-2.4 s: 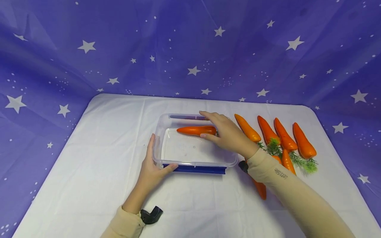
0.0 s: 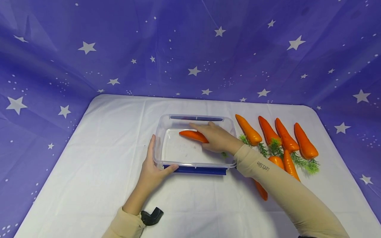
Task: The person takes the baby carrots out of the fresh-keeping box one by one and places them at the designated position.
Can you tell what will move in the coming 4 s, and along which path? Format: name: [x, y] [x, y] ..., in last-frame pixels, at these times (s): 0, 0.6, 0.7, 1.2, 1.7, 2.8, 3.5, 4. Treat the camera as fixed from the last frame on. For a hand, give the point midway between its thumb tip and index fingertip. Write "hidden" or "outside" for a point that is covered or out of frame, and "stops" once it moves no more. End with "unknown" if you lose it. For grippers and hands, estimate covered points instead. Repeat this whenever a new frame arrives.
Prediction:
orange carrot with green leaves: [198, 136] [198, 129] [198, 128] [207, 125] [240, 122] [307, 162] [302, 168] [299, 169]
right hand: [194, 135] [195, 129] [195, 128] [205, 125] [234, 121] [304, 157] [301, 164] [299, 165]

